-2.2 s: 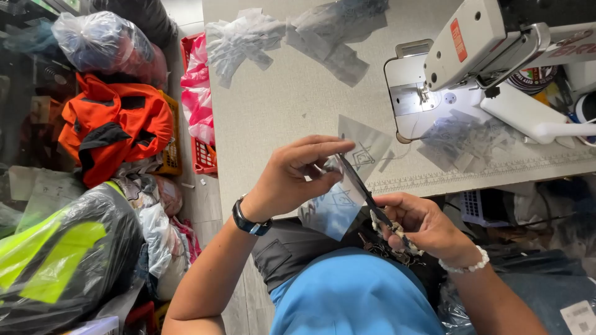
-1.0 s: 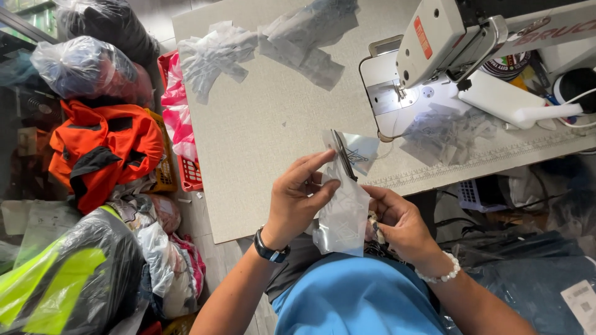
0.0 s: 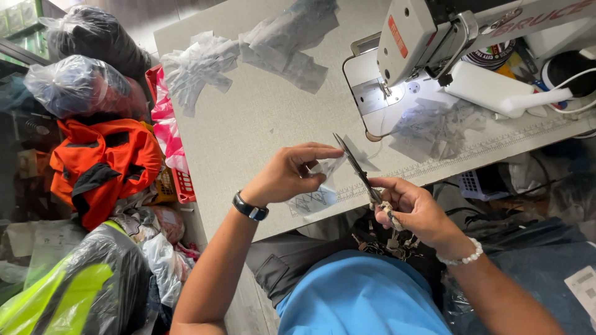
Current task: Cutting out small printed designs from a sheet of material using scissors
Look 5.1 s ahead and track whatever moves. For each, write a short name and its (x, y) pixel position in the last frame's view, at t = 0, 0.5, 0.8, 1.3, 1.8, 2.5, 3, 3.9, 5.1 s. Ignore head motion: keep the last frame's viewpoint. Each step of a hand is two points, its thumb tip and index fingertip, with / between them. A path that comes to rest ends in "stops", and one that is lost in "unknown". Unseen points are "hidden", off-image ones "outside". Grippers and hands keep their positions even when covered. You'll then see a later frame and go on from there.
scissors with cloth-wrapped handles: (366, 181) (365, 177) (362, 177) (368, 175) (347, 206) (346, 201) (347, 199) (349, 186) (346, 183)
translucent printed film sheet: (324, 179) (323, 173) (325, 172) (315, 171) (287, 126) (306, 136) (313, 141) (325, 136) (336, 146)
left hand: (324, 179)/(341, 151) (325, 170)/(344, 143) (325, 170)/(343, 143) (318, 152)/(325, 134) (280, 131)/(269, 108) (296, 147)/(285, 117) (309, 153)/(297, 121) (319, 159)/(303, 139) (332, 164)/(317, 155)
right hand: (375, 218)/(370, 181) (373, 212)/(369, 176) (368, 213)/(365, 180) (368, 201)/(368, 175) (358, 241)/(349, 208) (359, 241)/(349, 198) (357, 240)/(348, 194) (354, 225)/(349, 186) (344, 221)/(345, 185)

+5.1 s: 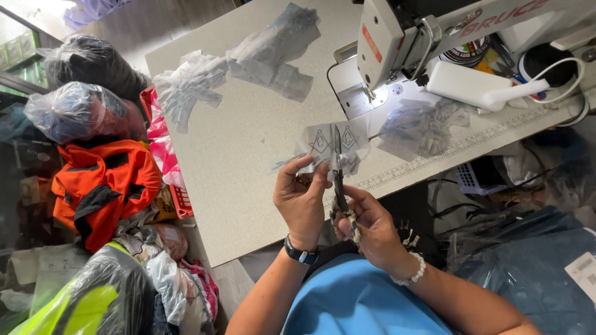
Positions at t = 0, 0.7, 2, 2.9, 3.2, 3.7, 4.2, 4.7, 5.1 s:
scissors with cloth-wrapped handles: (339, 184) (346, 184) (343, 198) (343, 204) (343, 203) (342, 200) (343, 200) (340, 204) (338, 199)
translucent printed film sheet: (326, 149) (331, 157) (312, 162) (319, 163) (318, 162) (319, 162) (320, 161) (314, 158) (304, 153)
left hand: (323, 166)/(308, 159) (327, 173)/(313, 163) (304, 169)/(289, 155) (312, 167)/(303, 146) (314, 167)/(304, 144) (317, 169)/(307, 146) (318, 169)/(308, 146) (308, 165)/(295, 143) (302, 165)/(286, 146)
right hand: (339, 222)/(339, 187) (345, 223)/(348, 187) (346, 234)/(344, 193) (354, 241)/(345, 201) (354, 239)/(345, 201) (354, 240)/(346, 201) (354, 241)/(344, 199) (353, 243)/(343, 201) (350, 238)/(340, 200)

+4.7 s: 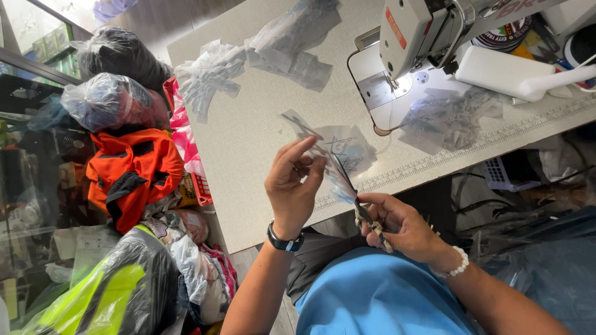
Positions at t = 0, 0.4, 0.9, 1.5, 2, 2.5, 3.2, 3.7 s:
scissors with cloth-wrapped handles: (356, 199) (355, 194) (369, 206) (352, 193) (350, 182) (374, 182) (386, 184) (386, 183)
translucent printed film sheet: (330, 154) (320, 148) (305, 141) (325, 154) (330, 155) (308, 154) (296, 147) (257, 126)
left hand: (324, 160)/(311, 137) (318, 160)/(302, 140) (296, 151)/(283, 134) (320, 163)/(307, 152) (335, 167)/(323, 157) (308, 163)/(298, 152) (296, 156)/(275, 136) (250, 125)/(242, 102)
right hand: (368, 240)/(359, 197) (365, 234)/(356, 195) (389, 248)/(371, 210) (364, 222)/(349, 195) (350, 203)/(350, 185) (372, 207)/(373, 182) (386, 212)/(388, 184) (387, 210)/(387, 183)

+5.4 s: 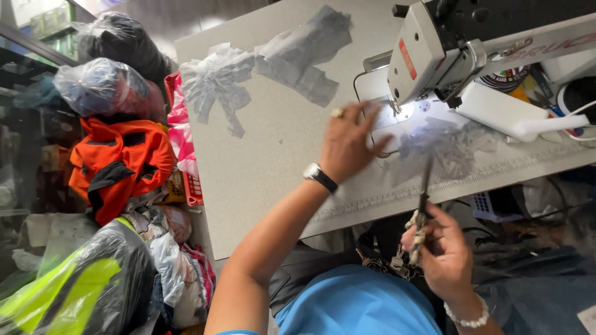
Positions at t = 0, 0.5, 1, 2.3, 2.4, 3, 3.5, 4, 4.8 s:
scissors with cloth-wrapped handles: (422, 205) (397, 236) (367, 273) (345, 235) (342, 236) (349, 220) (345, 221) (336, 234) (334, 222)
translucent printed film sheet: hidden hidden hidden (283, 159) (281, 152) (292, 162) (286, 157) (268, 126) (291, 137)
left hand: (390, 135)/(382, 104) (338, 106)/(315, 80) (310, 69)/(285, 41) (253, 170)/(245, 151) (251, 169)/(240, 147) (262, 163)/(266, 154) (303, 187)/(295, 164) (276, 168)/(258, 136) (295, 177)/(283, 148)

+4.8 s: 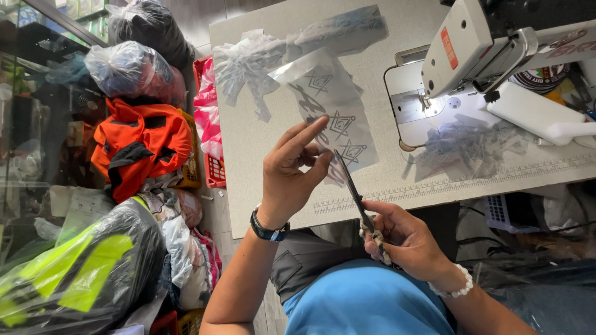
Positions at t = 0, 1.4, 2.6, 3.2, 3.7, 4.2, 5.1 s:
scissors with cloth-wrapped handles: (360, 205) (365, 191) (383, 182) (434, 173) (399, 202) (371, 191) (367, 186)
translucent printed film sheet: (330, 114) (336, 135) (360, 143) (385, 133) (345, 144) (331, 146) (319, 149)
left hand: (329, 155)/(322, 123) (340, 158)/(335, 127) (373, 161)/(354, 136) (402, 153)/(393, 130) (341, 158)/(357, 124) (324, 154)/(339, 130) (314, 149)/(325, 126)
right hand: (366, 245)/(363, 204) (380, 241)/(369, 195) (379, 215)/(382, 181) (421, 195)/(432, 178) (410, 239)/(399, 198) (386, 222)/(373, 187) (382, 214)/(370, 184)

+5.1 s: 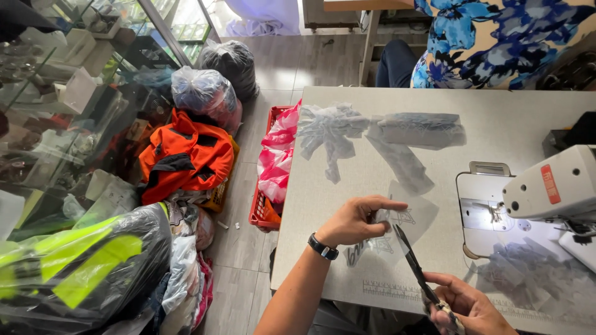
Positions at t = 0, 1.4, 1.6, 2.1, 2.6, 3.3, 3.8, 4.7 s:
translucent printed film sheet: (393, 228) (398, 229) (401, 230) (404, 238) (402, 242) (409, 246) (409, 241) (409, 240)
left hand: (387, 226)/(406, 209) (387, 218)/(403, 204) (387, 223)/(400, 201) (392, 229)/(412, 213) (393, 233)/(415, 217) (401, 242)/(420, 224) (401, 237)/(418, 218) (401, 235)/(419, 215)
right hand: (434, 314)/(422, 275) (433, 315)/(421, 276) (436, 316)/(422, 274) (442, 315)/(425, 276) (442, 312)/(425, 276) (447, 306)/(422, 276) (442, 303)/(423, 272) (441, 303)/(421, 268)

